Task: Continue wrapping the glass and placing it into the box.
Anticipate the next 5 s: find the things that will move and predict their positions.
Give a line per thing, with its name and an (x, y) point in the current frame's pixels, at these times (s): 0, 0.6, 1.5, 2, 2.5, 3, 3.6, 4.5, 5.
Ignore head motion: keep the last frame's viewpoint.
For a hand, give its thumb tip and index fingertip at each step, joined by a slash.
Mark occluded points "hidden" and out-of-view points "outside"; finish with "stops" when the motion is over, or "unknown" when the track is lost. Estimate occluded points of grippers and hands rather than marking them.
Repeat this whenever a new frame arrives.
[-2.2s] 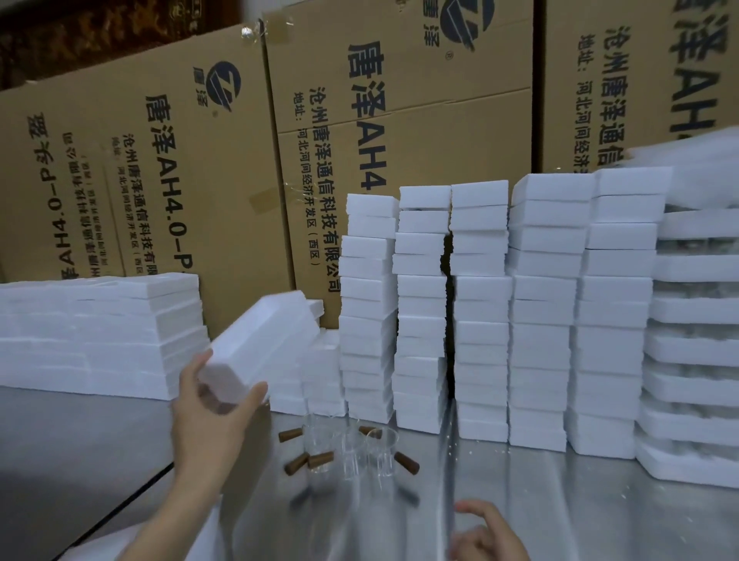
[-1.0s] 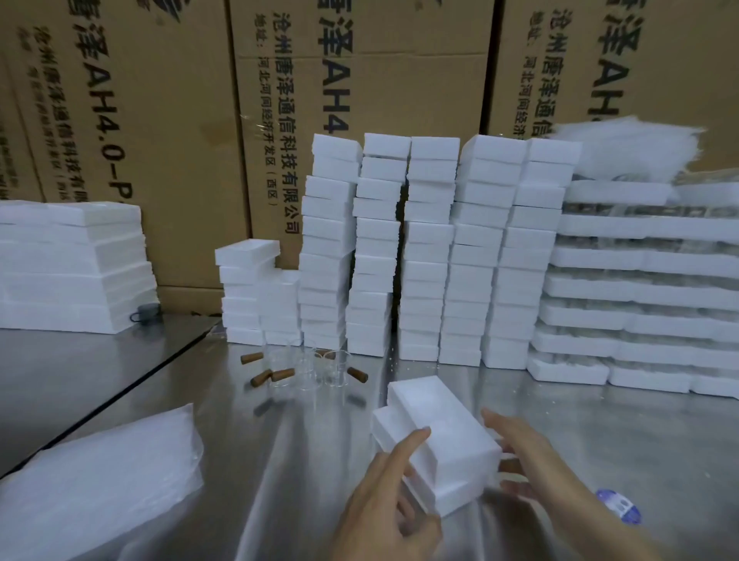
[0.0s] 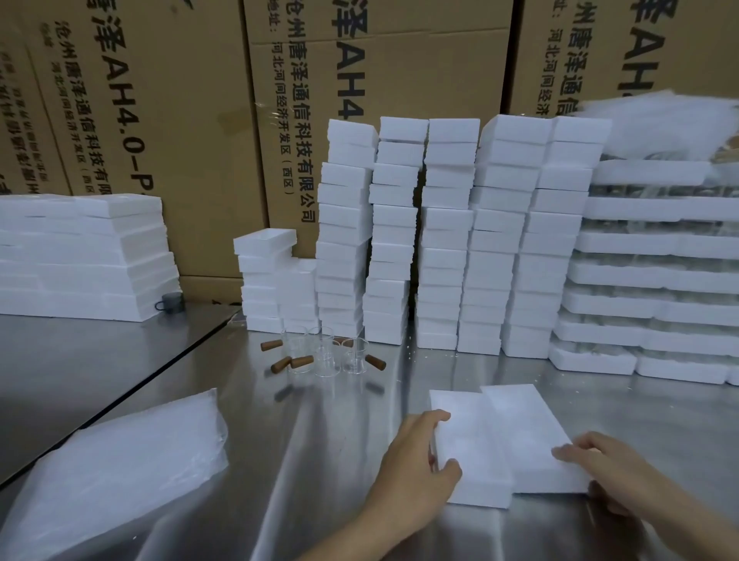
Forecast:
glass cup with wooden handle: (356, 355) (356, 356) (385, 326) (436, 371) (472, 353) (408, 388) (419, 401) (420, 391) (407, 406)
bubble wrap pouch: (121, 472) (121, 475) (224, 434) (304, 452) (299, 457) (281, 491) (281, 491) (296, 468) (320, 462)
left hand: (455, 456)/(452, 414) (190, 421)/(190, 401) (266, 402)/(273, 409) (378, 453)/(361, 412) (368, 444)/(363, 443) (401, 407)/(403, 404) (398, 408)/(441, 432) (371, 440)/(353, 447) (360, 413)/(356, 430)
right hand: (553, 456)/(570, 469) (379, 357)/(388, 355) (410, 355)/(409, 348) (467, 415)/(463, 404) (500, 391)/(490, 418) (430, 447)/(444, 407) (419, 452)/(442, 402) (443, 431)/(435, 449) (431, 437)/(431, 467)

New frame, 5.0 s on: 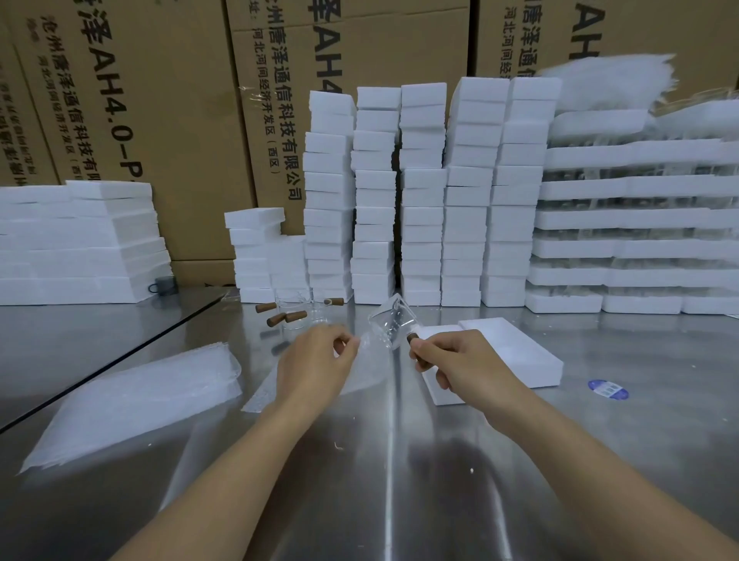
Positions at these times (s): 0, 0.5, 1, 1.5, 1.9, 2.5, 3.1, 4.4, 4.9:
glass cup with wooden handle: (394, 320) (396, 331) (394, 316) (389, 332) (384, 342) (366, 327) (389, 348) (383, 344) (391, 349)
bubble wrap pouch: (318, 372) (372, 352) (385, 327) (419, 344) (422, 345) (387, 327) (397, 341) (382, 333) (388, 338)
left hand: (352, 335)/(350, 351) (392, 327)/(395, 333) (343, 286)/(324, 265) (404, 342)/(395, 319) (411, 333)/(403, 327) (361, 301)/(377, 307) (393, 325)/(406, 328) (385, 305)/(407, 331) (400, 316)/(420, 336)
right hand: (416, 335)/(417, 363) (411, 343)/(412, 370) (429, 351)/(420, 353) (391, 358)/(391, 367) (407, 359)/(400, 370) (408, 315)/(447, 272) (425, 331)/(424, 326) (402, 369)/(374, 350) (402, 357)/(393, 345)

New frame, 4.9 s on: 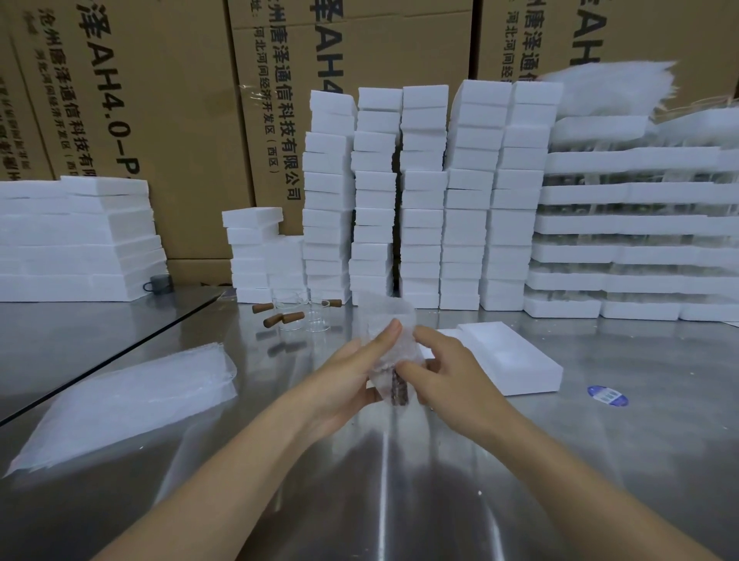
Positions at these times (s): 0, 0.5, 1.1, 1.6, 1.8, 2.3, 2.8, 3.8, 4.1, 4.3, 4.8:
white foam box base: hidden (442, 359) (401, 393) (401, 393) (399, 402) (407, 394) (414, 397) stops
white foam box lid: (513, 357) (513, 357) (513, 357) (513, 357) (513, 357) (513, 357) (513, 357) (513, 357) (498, 353) (498, 353) (424, 329)
glass cup with wooden handle: (390, 353) (365, 331) (367, 321) (386, 340) (384, 344) (390, 360) (393, 362) (401, 363) (404, 364) (404, 364) hidden
bubble wrap pouch: (388, 341) (361, 331) (368, 321) (386, 339) (384, 343) (390, 359) (392, 361) (400, 362) (401, 362) (401, 362) hidden
left hand: (400, 319)/(420, 340) (358, 314)/(355, 315) (382, 319)/(348, 296) (377, 344)/(373, 328) (354, 343)/(365, 337) (357, 336)/(367, 346) (361, 346)/(366, 348) (370, 361)/(366, 371) (380, 365)/(386, 332) (392, 388)/(394, 337) (377, 314)/(367, 283)
right hand: (402, 361)/(392, 348) (421, 381)/(438, 364) (404, 340)/(406, 339) (408, 352)/(417, 356) (405, 351)/(419, 358) (417, 372)/(429, 369) (421, 377)/(422, 372) (426, 371)/(421, 370) (479, 355)/(475, 339) (505, 370)/(503, 360) (477, 302)/(452, 296)

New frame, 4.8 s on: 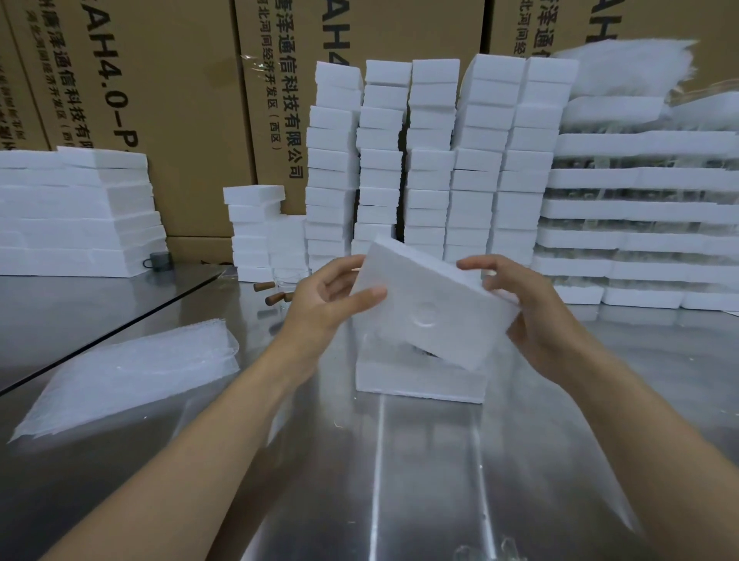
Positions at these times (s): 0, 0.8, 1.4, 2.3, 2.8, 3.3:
white foam box base: (420, 375) (420, 375) (420, 375) (394, 363) (376, 289) (386, 309)
white foam box lid: (432, 304) (423, 329) (422, 334) (406, 329) (376, 256) (393, 284)
left hand: (383, 289)/(373, 260) (367, 309)/(361, 320) (370, 311)/(364, 323) (370, 309)/(365, 300) (374, 252)/(337, 246) (388, 288)/(373, 287)
right hand: (485, 280)/(459, 275) (470, 303)/(466, 316) (468, 309)/(462, 318) (448, 334)/(444, 343) (405, 276)/(398, 278) (403, 320)/(409, 304)

